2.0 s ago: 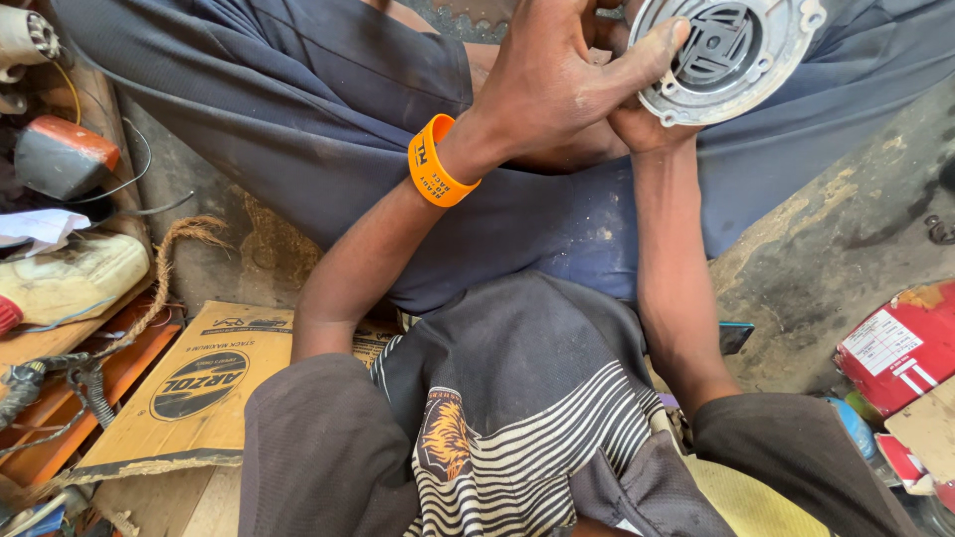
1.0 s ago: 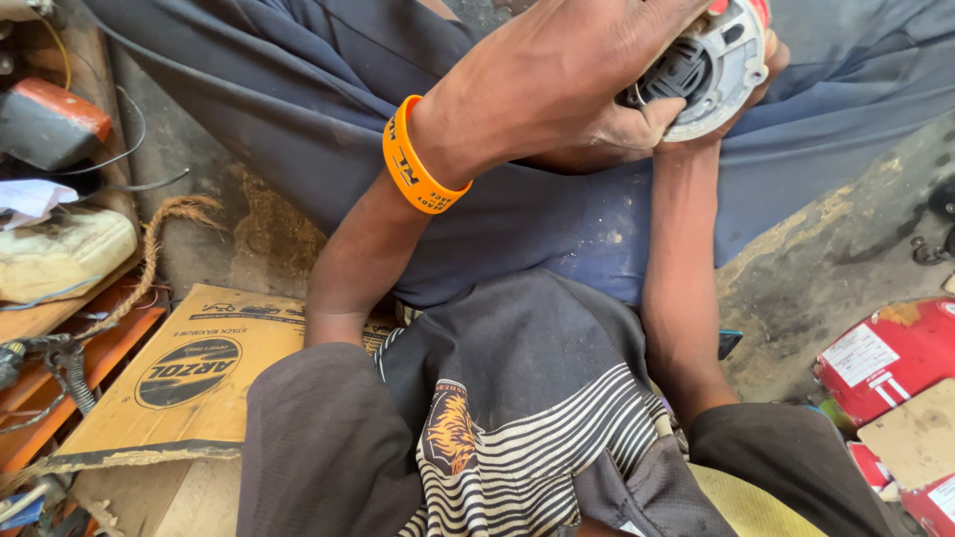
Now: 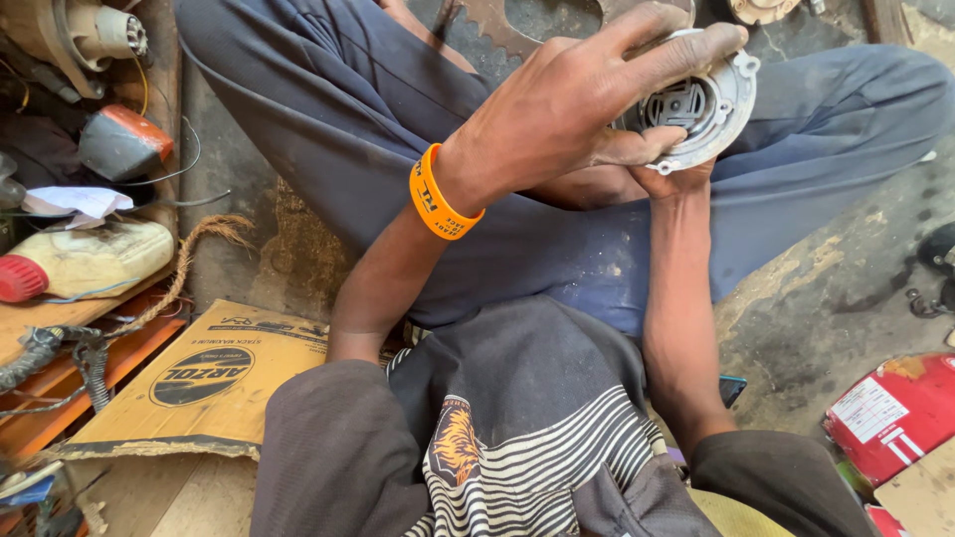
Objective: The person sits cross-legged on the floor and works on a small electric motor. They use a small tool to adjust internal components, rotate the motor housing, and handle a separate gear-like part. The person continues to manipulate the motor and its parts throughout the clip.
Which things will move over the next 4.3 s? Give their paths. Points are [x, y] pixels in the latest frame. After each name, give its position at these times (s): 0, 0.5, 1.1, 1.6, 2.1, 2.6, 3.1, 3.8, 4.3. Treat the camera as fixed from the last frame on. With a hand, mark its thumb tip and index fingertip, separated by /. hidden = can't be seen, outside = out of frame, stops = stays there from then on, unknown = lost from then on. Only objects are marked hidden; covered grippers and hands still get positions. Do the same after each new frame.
red electric motor with silver flange: [686, 104] [669, 108] [731, 104] [711, 112] [729, 115] [786, 145] [801, 144] [751, 150] [751, 167]
left hand: [670, 138]/[726, 39] [656, 135]/[706, 41] [669, 163]/[680, 94] [664, 140]/[657, 110] [621, 114]/[632, 76] [671, 164]/[672, 134] [671, 160]/[667, 129] [615, 139]/[600, 125] [616, 153]/[635, 148]
right hand: [721, 101]/[675, 59] [709, 96]/[666, 64] [707, 109]/[667, 72] [710, 116]/[672, 68] [771, 140]/[817, 63] [867, 177]/[890, 100] [881, 190]/[917, 107] [748, 135]/[730, 101] [707, 133]/[706, 113]

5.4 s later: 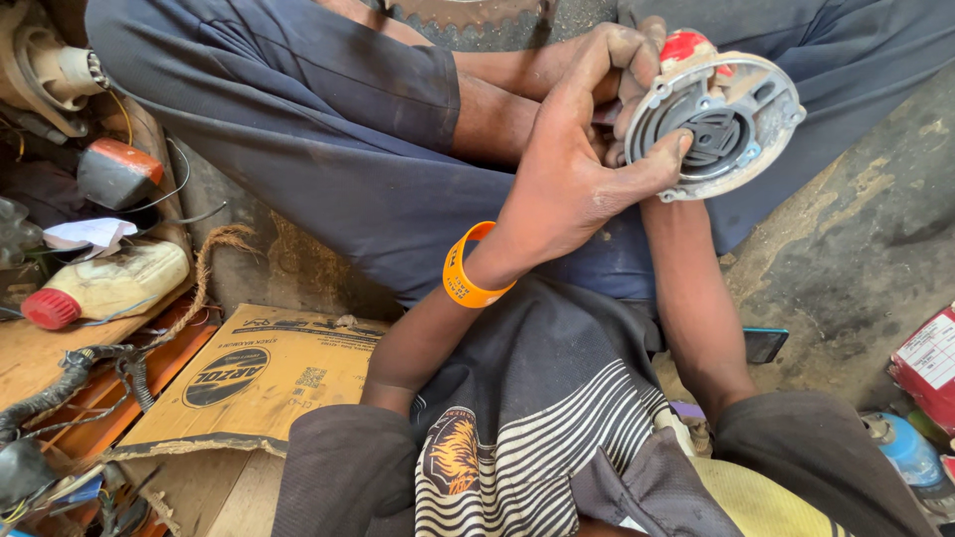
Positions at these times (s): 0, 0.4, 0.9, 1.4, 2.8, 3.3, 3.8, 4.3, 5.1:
red electric motor with silver flange: [713, 124] [714, 126] [694, 118] [713, 107] [699, 97] [694, 90] [695, 87] [692, 48] [593, 104]
left hand: [689, 148]/[652, 101] [690, 157]/[648, 106] [667, 132]/[624, 101] [581, 107]/[608, 71] [619, 130]/[598, 118] [607, 128]/[602, 111] [641, 137]/[582, 19] [703, 130]/outside [637, 135]/outside
right hand: [683, 69]/[669, 65] [681, 69]/[667, 71] [681, 65]/[666, 75] [681, 66]/[666, 85] [683, 70]/[654, 74] [692, 68]/[657, 58] [692, 69]/[656, 39] [719, 46]/[657, 17] [591, 148]/[615, 62]

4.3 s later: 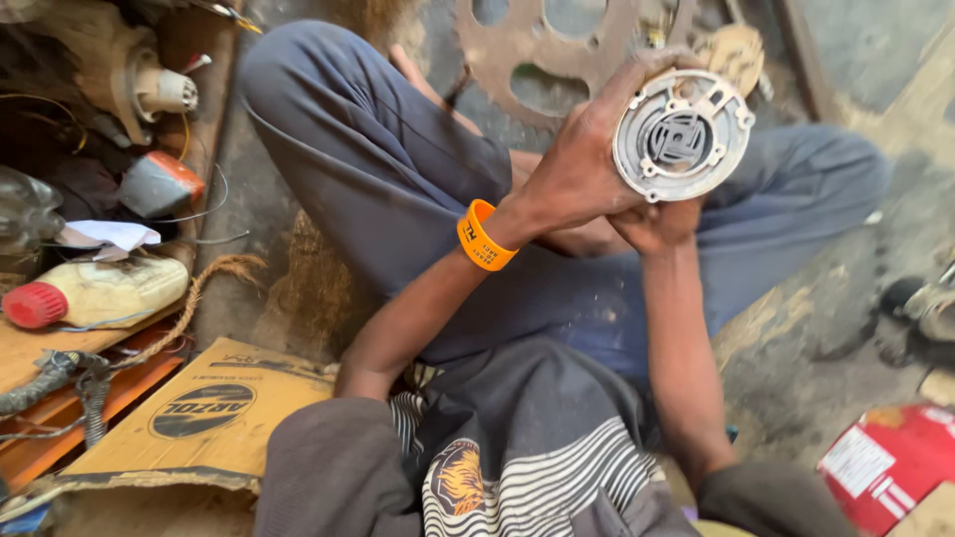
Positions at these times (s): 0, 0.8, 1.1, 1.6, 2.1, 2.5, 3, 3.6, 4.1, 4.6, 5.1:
red electric motor with silver flange: [680, 136] [637, 135] [642, 130] [632, 131] [638, 143] [651, 162] [653, 147] [653, 174] [653, 184] [652, 186] [645, 191]
small dark metal hand tool: hidden hidden hidden [760, 149] [796, 156] [774, 223] [763, 224] [781, 229] [773, 221] [750, 246] [743, 245]
left hand: [696, 181]/[687, 53] [656, 170]/[652, 43] [657, 161]/[649, 43] [662, 170]/[649, 51] [662, 179]/[654, 65] [665, 197]/[675, 97] [675, 197]/[669, 76] [663, 214]/[681, 104] [671, 231]/[681, 114] [671, 223]/[680, 124] [673, 233]/[673, 130]
right hand: [692, 145]/[648, 122] [636, 161]/[666, 99] [631, 148]/[666, 101] [686, 146]/[702, 111] [791, 155]/[787, 134] [767, 187]/[725, 171] [761, 192]/[717, 177] [788, 196]/[741, 187] [741, 198]/[711, 169] [704, 206]/[697, 176] [700, 204]/[687, 181]

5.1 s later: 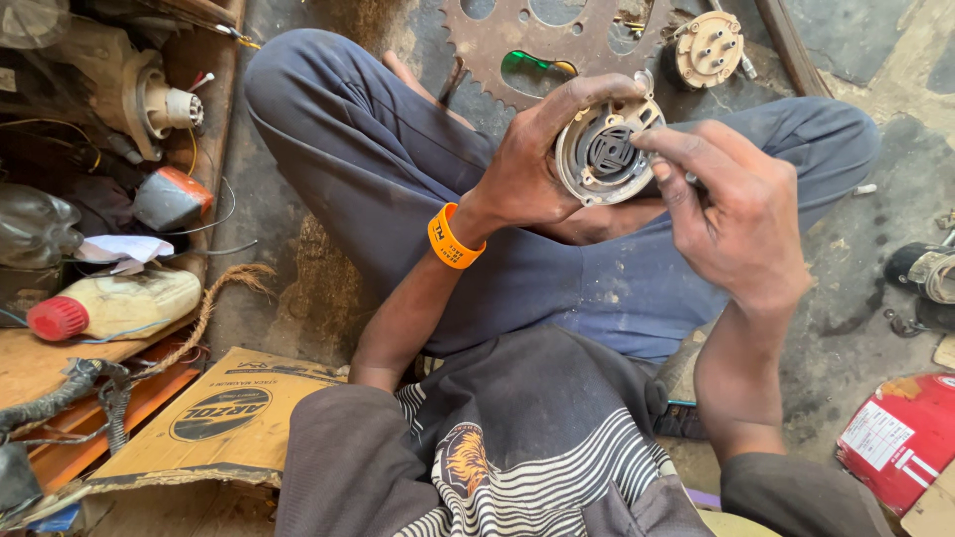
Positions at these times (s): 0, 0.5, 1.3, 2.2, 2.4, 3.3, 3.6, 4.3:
red electric motor with silver flange: [609, 149] [604, 148] [590, 136] [563, 118] [571, 129] [573, 166] [578, 152] [532, 126]
small dark metal hand tool: [701, 194] [701, 187] hidden hidden hidden hidden hidden [602, 214]
left hand: [638, 191]/[629, 87] [625, 186]/[617, 82] [617, 166]/[600, 63] [551, 158]/[554, 22] [548, 165]/[579, 51] [578, 227]/[591, 140] [589, 191]/[565, 125] [453, 41]/[549, 45]
right hand: [660, 161]/[646, 138] [661, 158]/[643, 142] [606, 163]/[598, 137] [585, 203]/[589, 134] [555, 204]/[572, 139] [554, 237]/[552, 185] [547, 223]/[549, 186] [601, 179]/[558, 167]

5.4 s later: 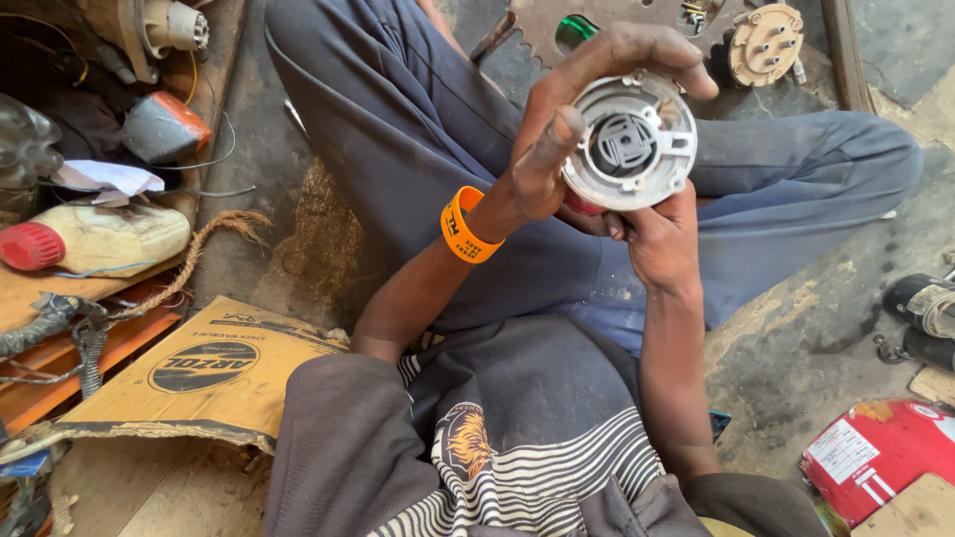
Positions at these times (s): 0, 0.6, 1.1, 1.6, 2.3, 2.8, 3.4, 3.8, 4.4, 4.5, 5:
red electric motor with silver flange: [627, 145] [632, 168] [618, 165] [624, 159] [623, 148] [631, 105] [661, 99] [637, 84] [630, 69] [640, 71] [679, 167]
small dark metal hand tool: hidden hidden hidden [828, 151] [780, 189] [651, 209] hidden hidden hidden hidden hidden
left hand: [555, 128]/[681, 50] [645, 236]/[670, 69] [625, 233]/[653, 85] [641, 246]/[645, 87] [640, 236]/[637, 74] [597, 126]/[642, 15] [636, 35]/[662, 24] [590, 25]/outside [573, 15]/outside [593, 20]/outside [705, 235]/[750, 63]
right hand: [615, 184]/[611, 178] [609, 209]/[617, 164] [601, 202]/[609, 175] [846, 157]/[846, 138] [826, 169]/[830, 165] [706, 160]/[655, 140] [764, 126]/[733, 110] [721, 102]/[725, 81] [722, 97]/[718, 72] [737, 96]/[722, 75] [693, 146]/[669, 103]

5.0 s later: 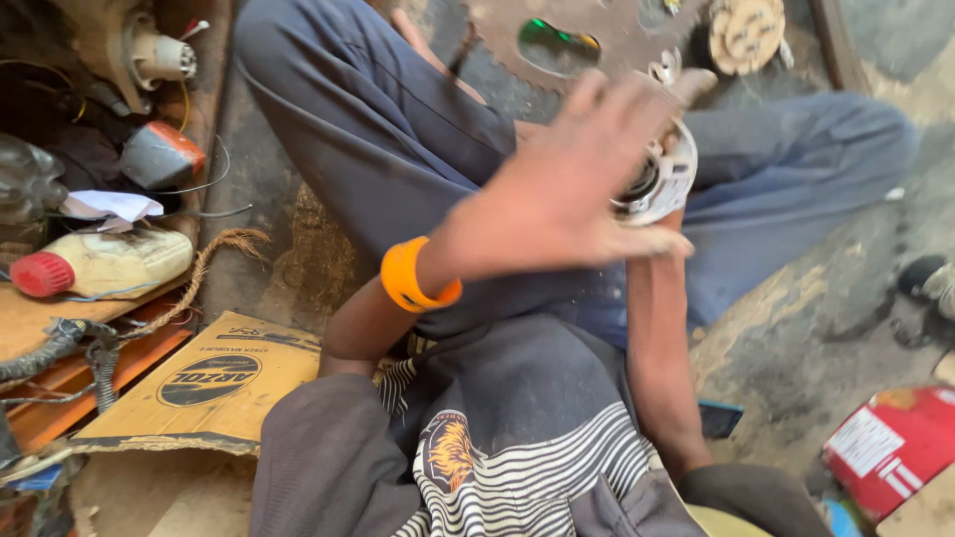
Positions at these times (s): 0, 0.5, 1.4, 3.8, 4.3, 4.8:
red electric motor with silver flange: [657, 172] [646, 167] [546, 66] hidden hidden hidden
left hand: [670, 246]/[700, 76] [635, 255]/[697, 73] [591, 127]/outside unknown
right hand: [668, 151]/[644, 107] [638, 150]/[610, 128] [680, 60]/[705, 38] outside outside outside

